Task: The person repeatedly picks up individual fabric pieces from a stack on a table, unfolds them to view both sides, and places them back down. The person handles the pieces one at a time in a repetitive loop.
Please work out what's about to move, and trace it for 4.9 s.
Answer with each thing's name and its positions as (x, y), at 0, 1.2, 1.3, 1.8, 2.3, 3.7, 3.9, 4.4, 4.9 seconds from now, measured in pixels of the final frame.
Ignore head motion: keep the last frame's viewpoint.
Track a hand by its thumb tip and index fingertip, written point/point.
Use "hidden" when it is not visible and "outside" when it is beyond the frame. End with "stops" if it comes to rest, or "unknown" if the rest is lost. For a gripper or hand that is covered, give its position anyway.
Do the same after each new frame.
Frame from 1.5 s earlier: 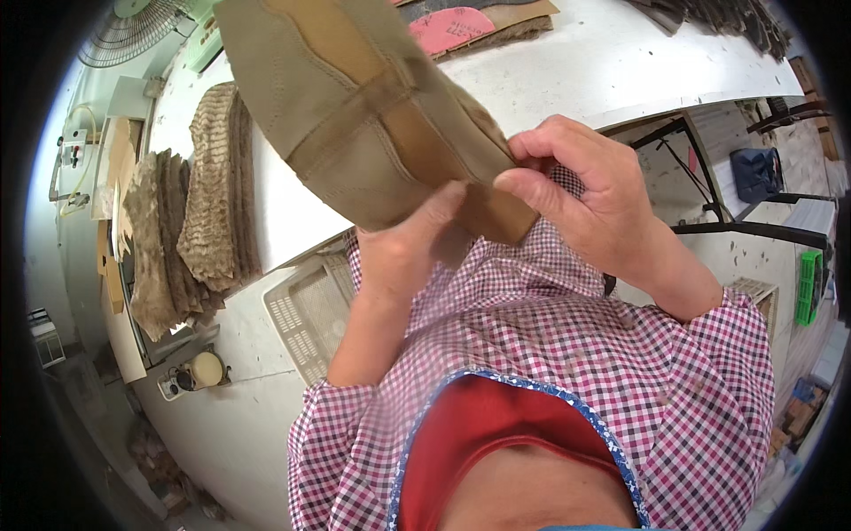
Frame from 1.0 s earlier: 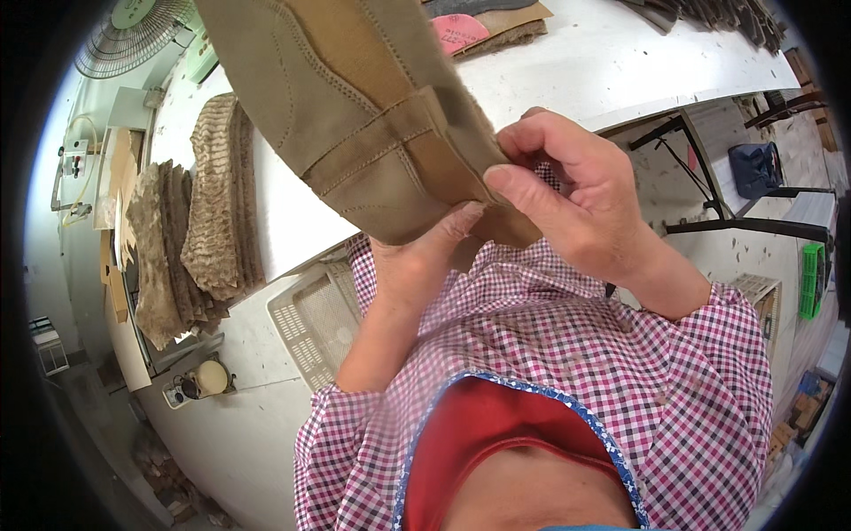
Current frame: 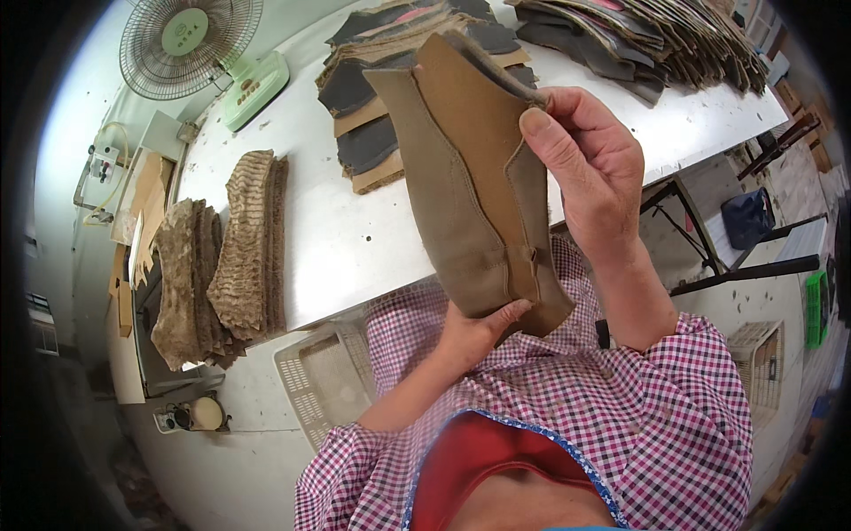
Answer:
fur-lined tan boot upper piece: (476, 186) (465, 216) (466, 216) (469, 218) (505, 212) (245, 244) stops
fur-lined tan boot upper piece: (386, 64) (386, 64) (386, 64) (386, 64) (386, 64) (386, 64) (416, 69) (436, 99) (427, 107)
fur-lined tan boot upper piece: (372, 149) (372, 149) (372, 149) (372, 149) (372, 149) (372, 149) (415, 124) (442, 162) (474, 170)
stack of black, tan and pink fabric pieces: (366, 113) (366, 113) (366, 113) (366, 113) (366, 113) (366, 113) (413, 94) (448, 135) (419, 135)
left hand: (527, 302)/(517, 275) (366, 231)/(385, 235) (382, 216)/(384, 223) (377, 222)/(365, 205) (462, 206)/(452, 175) (327, 82)/(325, 94) (362, 78)/(370, 81) (368, 120)/(339, 119) (387, 118)/(367, 107)
right hand: (532, 127)/(521, 115) (530, 213)/(514, 176) (529, 213)/(514, 177) (513, 223)/(504, 178) (461, 254)/(457, 205) (538, 58)/(546, 67) (518, 64)/(526, 71) (553, 85)/(576, 70) (495, 93)/(484, 104)

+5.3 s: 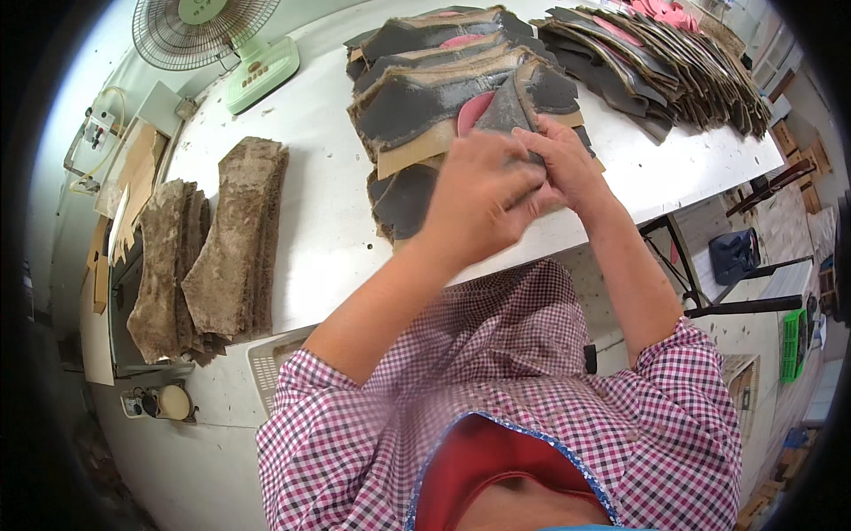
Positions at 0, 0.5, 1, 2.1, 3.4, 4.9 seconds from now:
fur-lined tan boot upper piece: (512, 117) (599, 198) (398, 197) (464, 254) (472, 250) (454, 270)
left hand: (535, 186)/(536, 176) (455, 139)/(497, 135) (444, 234)/(441, 185) (423, 275)/(459, 254) (422, 257)/(460, 225) (378, 242)/(414, 215)
right hand: (518, 130)/(506, 122) (655, 192)/(630, 149) (462, 291)/(463, 236) (520, 211)/(516, 201) (542, 237)/(537, 232) (509, 174)/(475, 169)

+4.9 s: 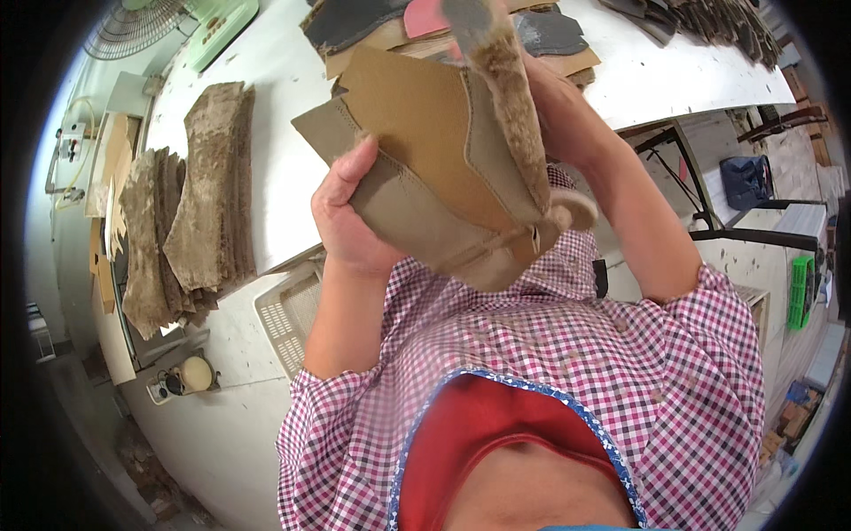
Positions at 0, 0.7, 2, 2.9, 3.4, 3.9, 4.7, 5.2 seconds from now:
fur-lined tan boot upper piece: (439, 166) (419, 176) (432, 185) (454, 181) (484, 116) (423, 132) (393, 153) (388, 147)
left hand: (347, 146)/(389, 111) (334, 161)/(366, 120) (382, 171)/(417, 131) (423, 178)/(456, 145) (504, 255)/(513, 206) (466, 241)/(474, 195) (427, 218)/(423, 155) (418, 226)/(419, 174)
right hand: (503, 53)/(461, 55) (519, 93)/(518, 71) (505, 185)/(517, 168) (511, 161)/(529, 155) (566, 2)/outside (526, 119)/(487, 122) (544, 97)/(536, 79) (518, 194)/(527, 166)

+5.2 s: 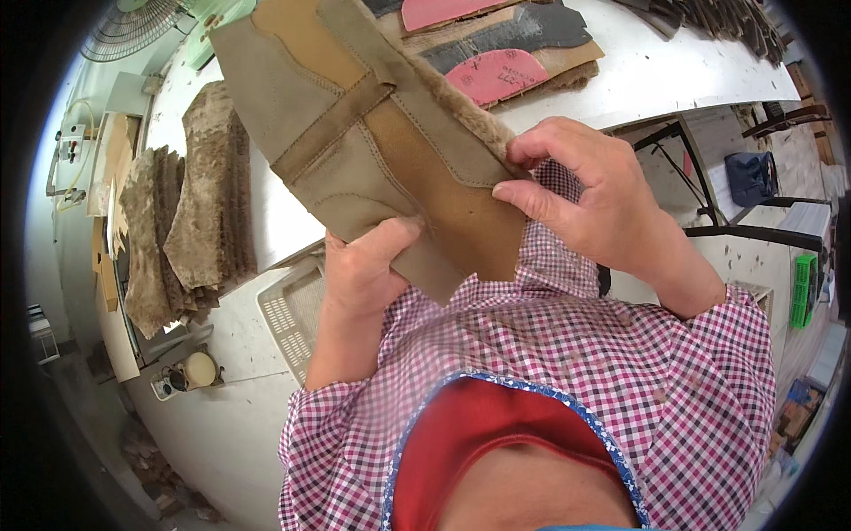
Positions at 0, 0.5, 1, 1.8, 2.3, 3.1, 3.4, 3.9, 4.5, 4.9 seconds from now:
fur-lined tan boot upper piece: (379, 146) (405, 140) (402, 125) (427, 108) (484, 80) (251, 76) (348, 23) (454, 139) (419, 139) (441, 135)
fur-lined tan boot upper piece: (489, 64) (489, 64) (489, 64) (489, 64) (489, 64) (474, 68) (508, 17) (425, 53) stops
stack of black, tan and pink fabric pieces: (479, 33) (479, 33) (479, 33) (479, 33) (479, 33) (459, 31) (522, 9) (402, 15) stops
left hand: (412, 225)/(411, 173) (442, 195)/(429, 143) (465, 195)/(443, 152) (509, 209)/(488, 175) (536, 229)/(522, 194) (362, 205)/(336, 180) (340, 149)/(299, 117) (478, 204)/(467, 184) (357, 150)/(350, 157) (347, 155)/(333, 134)
right hand: (514, 191)/(522, 162) (518, 211)/(525, 198) (516, 191)/(530, 182) (529, 162)/(529, 158) (544, 67)/(536, 71) (496, 106)/(485, 72) (466, 69)/(453, 43) (484, 89)/(466, 71) (451, 169)/(441, 127) (443, 176)/(443, 115)

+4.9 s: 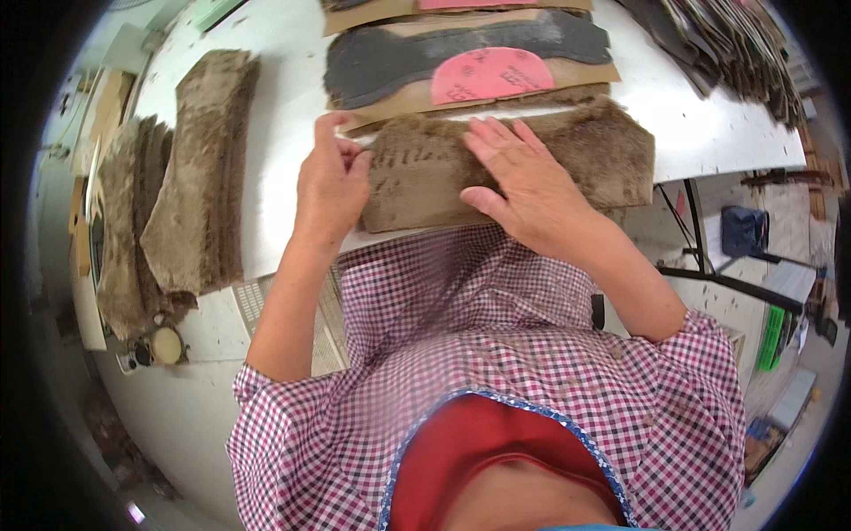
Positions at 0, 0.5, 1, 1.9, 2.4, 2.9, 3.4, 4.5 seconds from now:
fur-lined tan boot upper piece: (499, 169) (509, 170) (424, 135) (185, 155) stops
fur-lined tan boot upper piece: (472, 66) (472, 66) (472, 66) (475, 68) (500, 105) (622, 146) (406, 71) (446, 142)
left hand: (364, 156)/(354, 131) (470, 166)/(470, 123) (370, 108)/(344, 124) (384, 67)/(366, 55) (482, 90)/(485, 76) (498, 85)/(512, 60) (443, 146)/(466, 117) (444, 217)/(481, 163)
right hand: (468, 198)/(476, 135) (569, 162)/(581, 111) (648, 127)/(636, 108) (502, 58)/(499, 68) (514, 88)/(503, 82) (678, 180)/(640, 141) (492, 193)/(506, 110) (552, 177)/(556, 154)

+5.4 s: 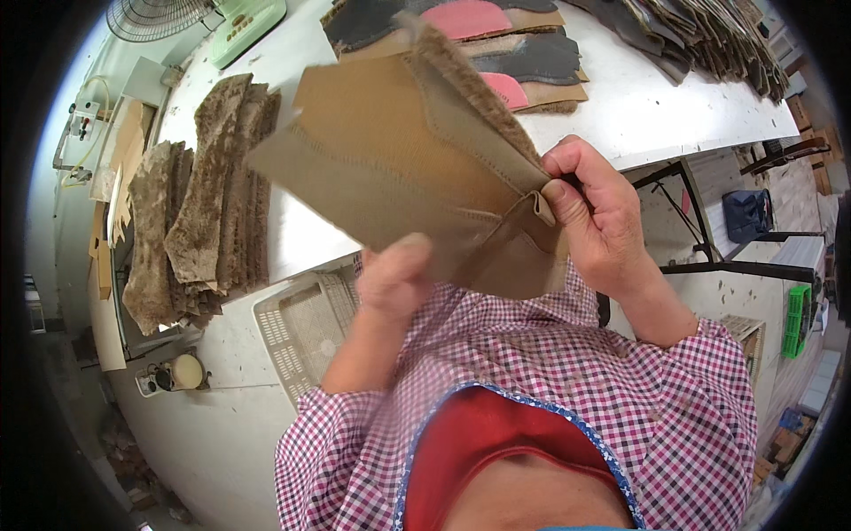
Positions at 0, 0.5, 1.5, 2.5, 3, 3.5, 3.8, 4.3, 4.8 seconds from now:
fur-lined tan boot upper piece: (425, 173) (432, 177) (429, 188) (434, 201) (441, 208) (489, 233) (507, 230) (522, 178) (476, 191)
left hand: (403, 238)/(423, 178) (360, 173)/(399, 135) (350, 189)/(386, 143) (396, 213)/(423, 165) (421, 224)/(452, 176) (408, 215)/(446, 183) (397, 203)/(443, 169) (506, 287)/(503, 243) (468, 274)/(463, 209)
right hand: (545, 187)/(547, 180) (536, 168)/(519, 151) (524, 172)/(533, 139) (507, 205)/(519, 191) (508, 197)/(522, 188) (512, 177)/(539, 185) (522, 142)/(540, 169) (582, 57)/(547, 77) (557, 141)/(531, 148)

